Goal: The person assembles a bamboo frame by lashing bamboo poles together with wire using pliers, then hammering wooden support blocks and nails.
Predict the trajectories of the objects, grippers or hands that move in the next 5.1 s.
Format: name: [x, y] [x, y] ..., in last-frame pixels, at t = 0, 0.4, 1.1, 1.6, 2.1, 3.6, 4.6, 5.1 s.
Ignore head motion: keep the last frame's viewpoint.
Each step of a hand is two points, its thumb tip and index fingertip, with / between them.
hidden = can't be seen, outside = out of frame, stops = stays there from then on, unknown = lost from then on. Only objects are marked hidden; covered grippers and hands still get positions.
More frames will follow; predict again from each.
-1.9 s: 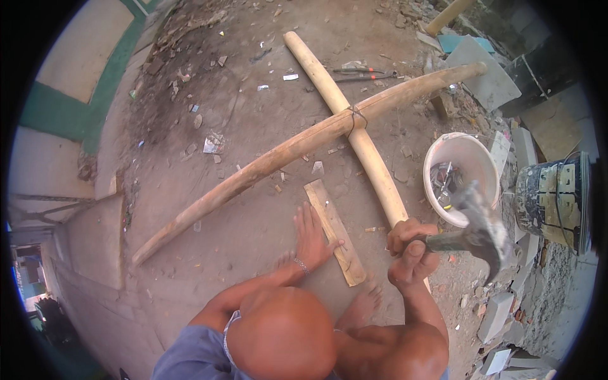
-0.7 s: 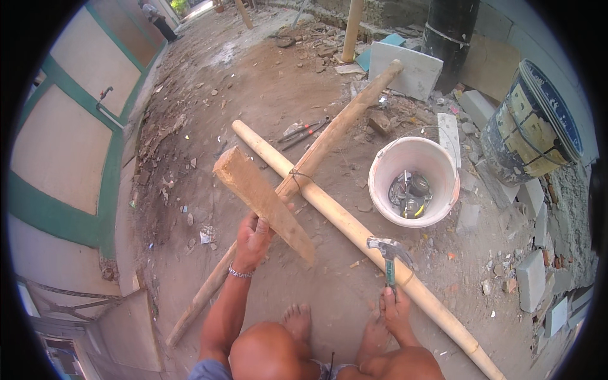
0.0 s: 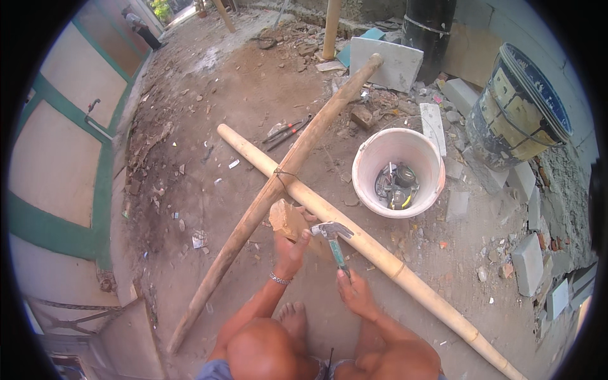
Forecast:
claw hammer with green handle: [336, 250] [353, 267] [351, 268] [400, 260] [396, 252] [390, 283] [382, 267] [386, 262]
wooden block with nails: [289, 223] [279, 234] [286, 220] [331, 228] [337, 221] stops
left hand: [303, 231]/[299, 208] [272, 218]/[271, 212] [274, 195]/[273, 192] [308, 205]/[308, 206] [316, 202]/[307, 208] [344, 243]/[343, 211] [344, 237]/[343, 216] [343, 241]/[341, 220]
right hand: [339, 274]/[341, 284] [348, 281]/[351, 277] [345, 279]/[359, 273] [377, 269]/[390, 268] [377, 262]/[390, 261] [388, 287]/[375, 296] [380, 285]/[386, 276] [385, 275]/[392, 274]

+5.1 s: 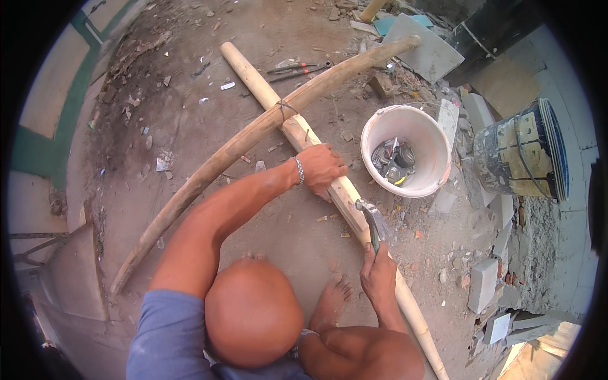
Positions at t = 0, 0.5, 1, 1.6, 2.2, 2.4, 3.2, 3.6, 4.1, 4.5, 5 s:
claw hammer with green handle: [374, 231] [401, 231] [431, 286] [374, 236] [434, 293] [402, 222] [393, 243] [414, 254] [512, 196] outside outside
left hand: [330, 195]/[334, 173] [326, 192]/[334, 170] [330, 191]/[337, 169] [335, 191]/[339, 168] [331, 192]/[337, 169] [333, 192]/[339, 168] [337, 175]/[349, 168] [335, 174]/[346, 169] [325, 183]/[339, 165] [321, 180]/[341, 163] [327, 181]/[347, 168]
right hand: [370, 243]/[376, 245] [386, 246]/[390, 244] [397, 271]/[391, 262] [372, 243]/[375, 243] [414, 286]/[400, 278] [392, 228]/[394, 235] [387, 254]/[387, 256] [394, 258]/[395, 255] [500, 208]/[484, 210] outside outside

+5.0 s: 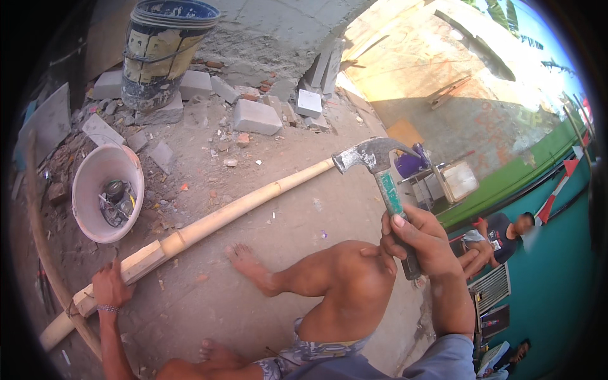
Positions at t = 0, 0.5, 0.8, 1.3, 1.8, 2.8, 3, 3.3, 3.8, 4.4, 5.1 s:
claw hammer with green handle: [389, 195] [326, 193] [179, 282] [176, 270] [203, 263] [168, 280] [203, 273] [169, 271] [208, 264] [158, 292] [226, 310]
left hand: [130, 281]/[119, 259] [128, 284]/[113, 268] [133, 280]/[119, 266] [127, 281]/[117, 269] [128, 286]/[117, 274] [132, 282]/[119, 268] [130, 285]/[116, 272] [131, 282]/[117, 269] [131, 285]/[117, 273] [132, 278]/[120, 266] [131, 283]/[120, 272]
right hand: [398, 215]/[388, 233] [338, 209]/[324, 214] [188, 295]/[194, 298] [179, 284]/[184, 286] [193, 274]/[193, 277] [176, 288]/[183, 291] [191, 275]/[191, 280] [175, 287]/[184, 292] [201, 268]/[201, 274] [180, 289]/[187, 288] [269, 237]/[235, 238]

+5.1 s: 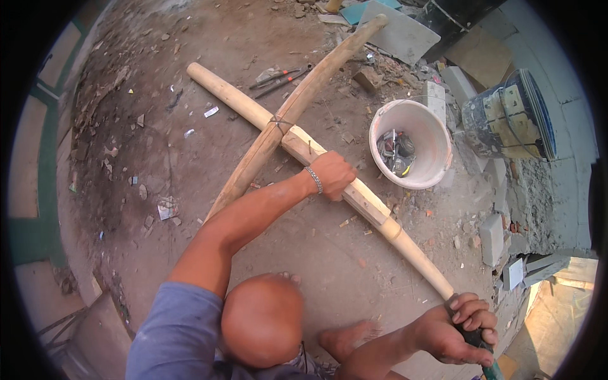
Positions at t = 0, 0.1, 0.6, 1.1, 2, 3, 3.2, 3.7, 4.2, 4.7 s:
claw hammer with green handle: [485, 361] [404, 287] [373, 239] [380, 240] [372, 234] [338, 243] [340, 245] [343, 255] stops
wooden block with nails: [336, 176] [349, 177] [346, 175] [349, 178] [342, 178] [337, 175] [337, 176] [335, 169] stops
left hand: [339, 192]/[345, 177] [345, 194]/[351, 180] [344, 193]/[349, 179] [342, 193]/[347, 177] [344, 198]/[345, 177] [344, 200]/[349, 174] [342, 200]/[347, 174] [334, 183]/[328, 159] [291, 142]/[271, 123] [280, 144]/[264, 136]
right hand: [482, 345]/[465, 317] [383, 277]/[379, 276] [376, 272]/[372, 272] [370, 260]/[369, 263] [359, 250]/[359, 256] [328, 260]/[333, 255] [337, 258]/[338, 264] [464, 163]/[470, 166] [355, 222]/[370, 197] [338, 194]/[349, 170]

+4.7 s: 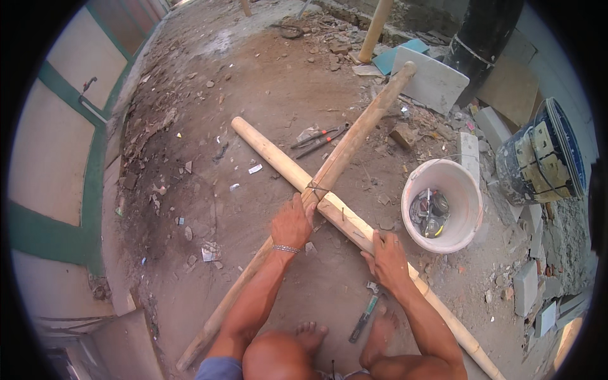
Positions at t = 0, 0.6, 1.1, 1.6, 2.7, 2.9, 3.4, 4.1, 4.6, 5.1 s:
length of thin tie wire: hidden hidden hidden hidden hidden hidden hidden hidden [426, 188] [288, 260]
left hand: [314, 206]/[299, 198] [333, 204]/[302, 195] [337, 210]/[303, 196] [338, 214]/[305, 197] [303, 238]/[299, 213] [311, 275]/[309, 256] [273, 265]/[269, 257] [218, 246]/[210, 245] [206, 232]/[201, 233] [271, 267]/[260, 260]
right hand: [366, 255]/[378, 232] [367, 253]/[378, 230] [368, 255]/[380, 229] [368, 254]/[380, 228] [403, 225]/[413, 208] [430, 207]/[430, 200] [423, 211]/[422, 209] [423, 213]/[423, 210] [423, 190]/[425, 182] [338, 261]/[316, 242]

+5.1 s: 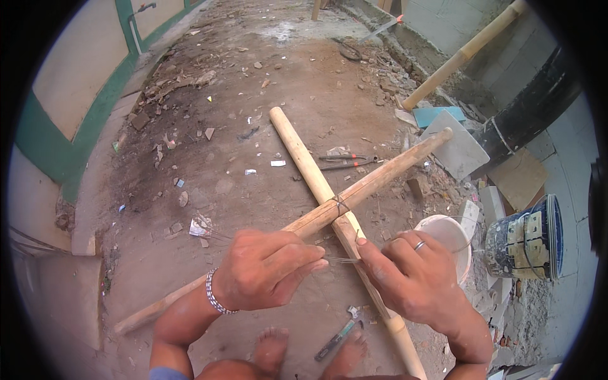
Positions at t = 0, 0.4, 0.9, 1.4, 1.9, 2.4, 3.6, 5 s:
length of thin tie wire: [339, 260] [398, 331] [392, 332] [342, 315] [357, 300] [360, 291] [342, 302] [329, 266]
left hand: [316, 263]/[314, 253] [328, 307]/[334, 301] [326, 321]/[322, 317] [326, 296]/[312, 289] [365, 280]/[357, 268] [362, 270]/[355, 261] [360, 260]/[348, 242] [369, 245]/[355, 223]
right hand: [381, 272]/[373, 249] [455, 361]/[451, 353] [439, 354]/[437, 341] [358, 338]/[351, 335] [353, 325]/[347, 318] [363, 319]/[354, 313] [342, 323]/[339, 328] [318, 272]/[317, 267]

